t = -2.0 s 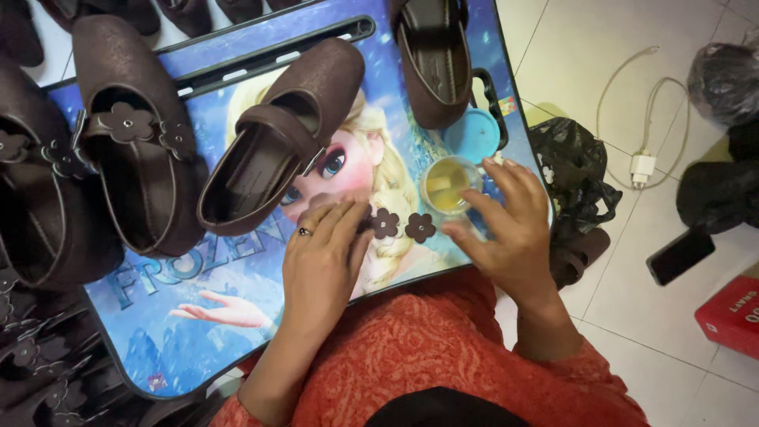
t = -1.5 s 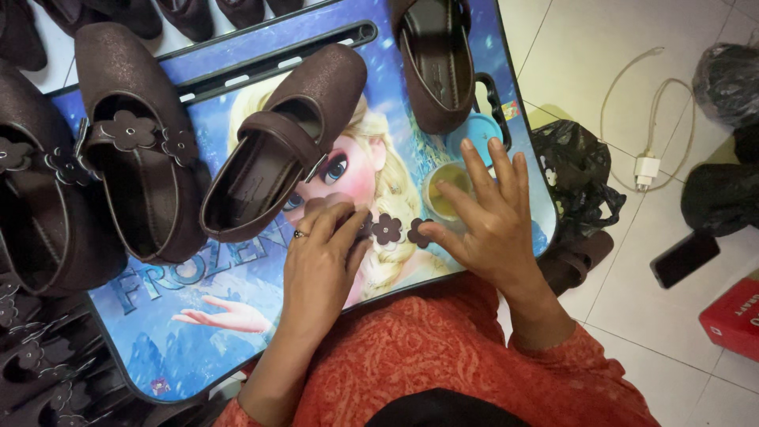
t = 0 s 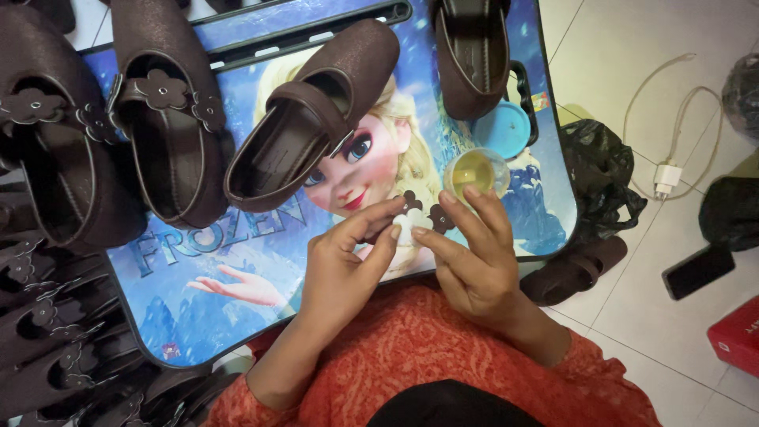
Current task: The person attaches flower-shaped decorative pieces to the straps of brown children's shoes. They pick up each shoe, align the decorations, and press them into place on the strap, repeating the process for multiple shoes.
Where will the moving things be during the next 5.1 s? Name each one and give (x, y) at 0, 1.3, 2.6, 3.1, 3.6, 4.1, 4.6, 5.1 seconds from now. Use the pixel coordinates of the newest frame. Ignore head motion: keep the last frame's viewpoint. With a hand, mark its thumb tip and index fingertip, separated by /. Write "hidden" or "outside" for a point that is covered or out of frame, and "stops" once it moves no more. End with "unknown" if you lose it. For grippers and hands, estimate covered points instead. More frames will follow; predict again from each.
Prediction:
brown child's strap shoe: (313, 115) (313, 115) (313, 115) (331, 103) (347, 135) (324, 176) (320, 173) (306, 199)
brown flower decoration with white back: (402, 228) (390, 229) (396, 257) (441, 223) (506, 227) (431, 216) (370, 219) (320, 230)
left hand: (396, 231)/(397, 200) (382, 227)/(377, 186) (392, 246)/(412, 211) (318, 104)/(322, 87) (366, 171)/(369, 142) (348, 224)/(313, 189) (340, 212)/(321, 218) (289, 237)/(304, 227)
right hand: (444, 248)/(420, 230) (425, 250)/(398, 235) (423, 254)/(468, 202) (461, 231)/(519, 164) (521, 229)/(623, 190) (457, 220)/(508, 153) (400, 218)/(415, 146) (354, 220)/(332, 151)

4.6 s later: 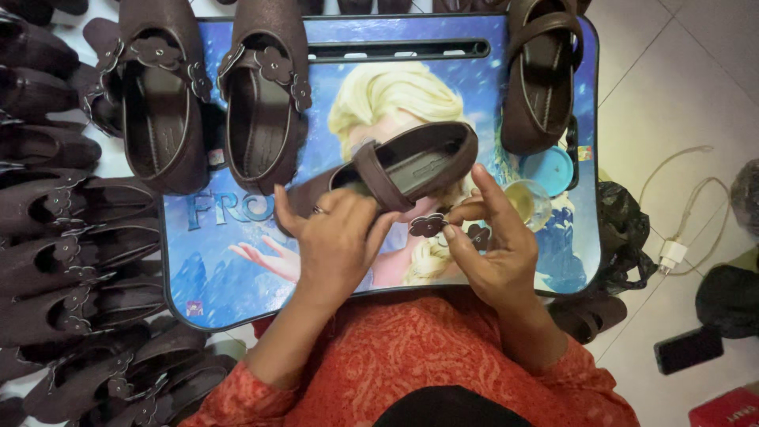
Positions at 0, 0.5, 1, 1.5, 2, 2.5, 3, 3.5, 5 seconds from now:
brown child's strap shoe: (379, 176) (365, 195) (362, 193) (362, 193) (363, 201) (374, 225) (372, 228) (376, 226) (366, 230)
brown flower decoration with white back: (427, 224) (392, 224) (393, 220) (389, 221) (389, 228) (394, 260) stops
left hand: (392, 214)/(373, 216) (347, 226)/(358, 220) (364, 236)/(363, 216) (378, 230)/(363, 220) (376, 236)/(365, 232) (383, 265)/(370, 260) (383, 271)/(373, 260) (388, 265)/(373, 261) (390, 265)/(378, 258)
right hand: (449, 231)/(481, 168) (408, 224)/(409, 155) (408, 222)/(408, 151) (406, 221)/(405, 153) (401, 235)/(407, 160) (399, 264)/(399, 202) (396, 274)/(416, 211) (401, 264)/(419, 214) (368, 201)/(336, 164)

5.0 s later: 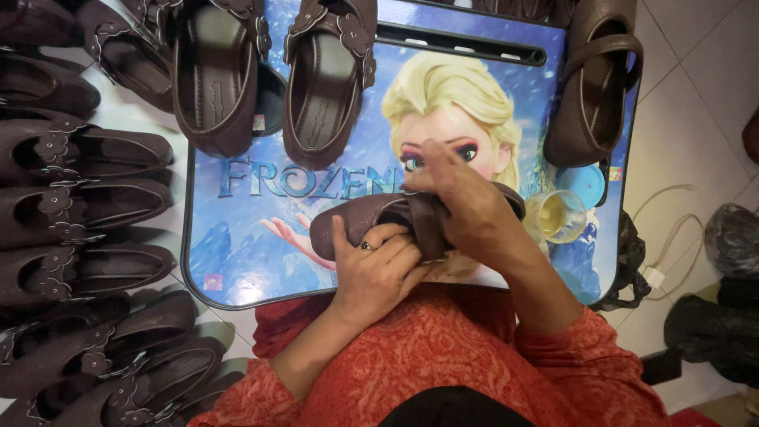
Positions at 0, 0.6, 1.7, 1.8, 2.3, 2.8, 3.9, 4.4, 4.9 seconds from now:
brown child's strap shoe: (409, 223) (409, 221) (426, 191) stops
brown flower decoration with white back: (432, 260) (431, 255) (440, 230) stops
left hand: (431, 262)/(420, 253) (429, 257)/(416, 255) (517, 298)/(526, 285) (517, 304)/(517, 294) (524, 308)/(533, 302) (517, 300)/(522, 292) (494, 259)/(515, 234) (504, 251)/(511, 224) (498, 254)/(511, 232)
right hand: (429, 192)/(421, 148) (429, 192)/(411, 139) (502, 262)/(680, 273) (505, 265)/(690, 287) (530, 283)/(716, 317) (539, 271)/(694, 338) (531, 248)/(569, 222) (526, 241)/(554, 220) (533, 269)/(562, 253)

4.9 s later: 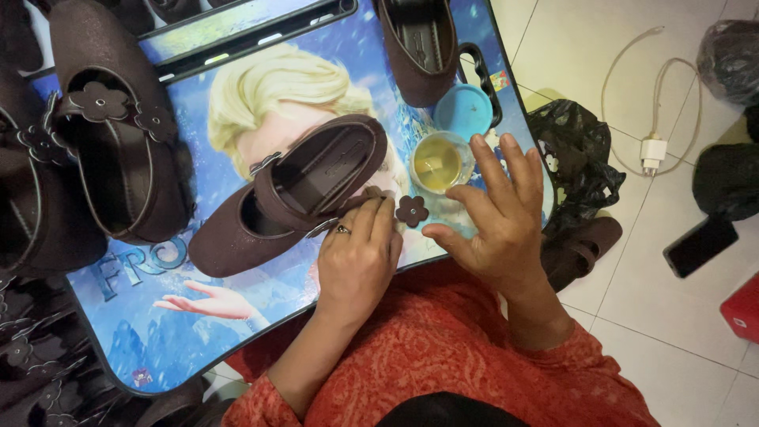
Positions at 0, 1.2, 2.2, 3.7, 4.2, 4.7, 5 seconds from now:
brown flower decoration with white back: (376, 196) (382, 229) (377, 261) (312, 209) stops
left hand: (391, 225)/(387, 198) (358, 237)/(368, 222) (347, 251)/(365, 248) (293, 232)/(257, 183) (295, 226)/(262, 182) stops
right hand: (419, 229)/(454, 194) (396, 254)/(371, 241) (397, 257)/(397, 241) (309, 212)/(276, 127) (311, 208)/(278, 123) (312, 205)/(280, 119) (313, 203)/(284, 116)

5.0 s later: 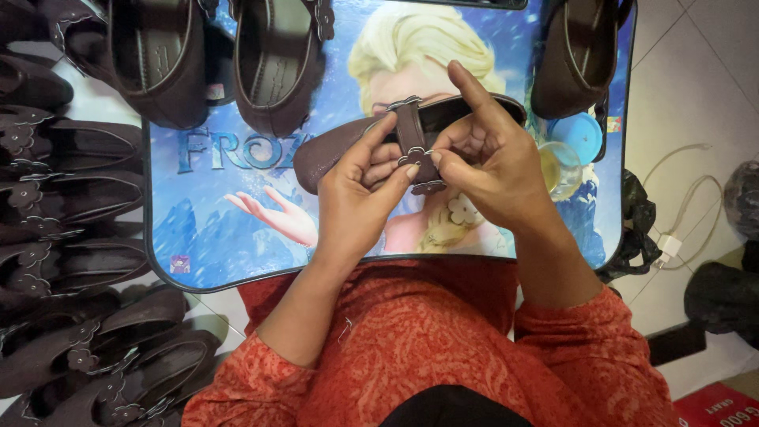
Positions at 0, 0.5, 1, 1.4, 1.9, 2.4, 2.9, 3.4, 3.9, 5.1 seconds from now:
brown child's strap shoe: (406, 142) (408, 143) (408, 141) (406, 141) (409, 142) (408, 142) (408, 143) (407, 143) (409, 126) (408, 125)
brown flower decoration with white back: (429, 186) (427, 190) hidden hidden hidden (429, 183) (428, 183) (428, 186) (430, 169) (423, 167)
brown flower decoration with white back: (417, 165) (418, 163) (420, 161) (418, 163) (420, 163) (420, 161) (420, 164) (419, 166) (422, 145) (413, 144)
left hand: (411, 170)/(391, 116) (414, 170)/(396, 118) (403, 170)/(394, 124) (403, 170)/(386, 117) (411, 163)/(344, 96) (414, 168)/(371, 104) (416, 171)/(373, 106) (423, 171)/(373, 104) (429, 149)/(379, 84) (464, 220)/(466, 189)
right hand: (439, 157)/(458, 66) (419, 161)/(446, 64) (418, 182)/(449, 66) (416, 180)/(437, 65) (415, 182)/(436, 70) (411, 195)/(429, 86) (417, 200)/(429, 91) (418, 195)/(428, 106) (424, 184)/(439, 90) (501, 198)/(540, 161)

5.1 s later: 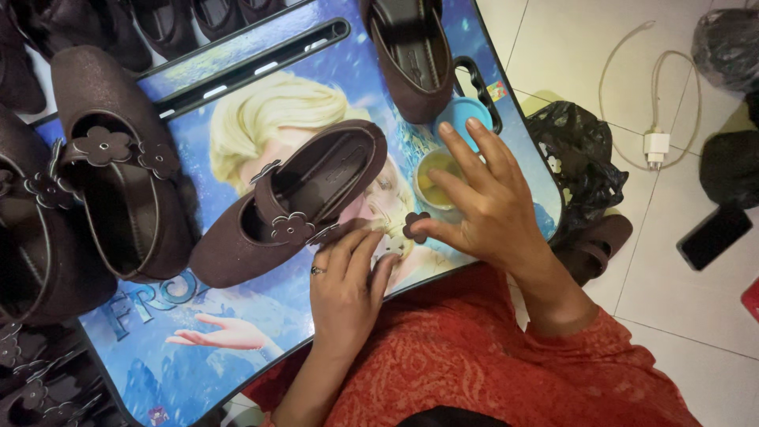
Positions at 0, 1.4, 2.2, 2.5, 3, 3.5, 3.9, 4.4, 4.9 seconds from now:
brown child's strap shoe: (291, 203) (291, 203) (291, 203) (291, 203) (291, 203) (291, 203) (291, 203) (291, 203) (300, 191)
brown flower decoration with white back: (324, 234) (324, 234) (324, 234) (324, 234) (324, 234) (324, 234) (324, 234) (324, 234) (334, 220)
brown flower decoration with white back: (292, 229) (292, 229) (292, 229) (292, 229) (292, 229) (292, 229) (292, 229) (292, 229) (309, 209)
brown flower decoration with white back: (393, 237) (367, 267) (365, 275) (366, 274) (376, 285) (372, 312) (371, 318) (367, 271) (317, 212)
left hand: (392, 259)/(377, 232) (363, 272)/(345, 238) (353, 280)/(328, 239) (358, 280)/(332, 239) (355, 287)/(337, 242) (360, 306)/(346, 250) (357, 319)/(325, 251) (275, 282)/(248, 256) (232, 179)/(219, 149)
right hand: (408, 231)/(434, 172) (400, 275)/(378, 263) (395, 278)/(371, 270) (401, 282)/(375, 273) (417, 279)/(402, 260) (383, 300)/(375, 277) (378, 304)/(371, 303) (386, 264)/(379, 190) (336, 207)/(324, 98)

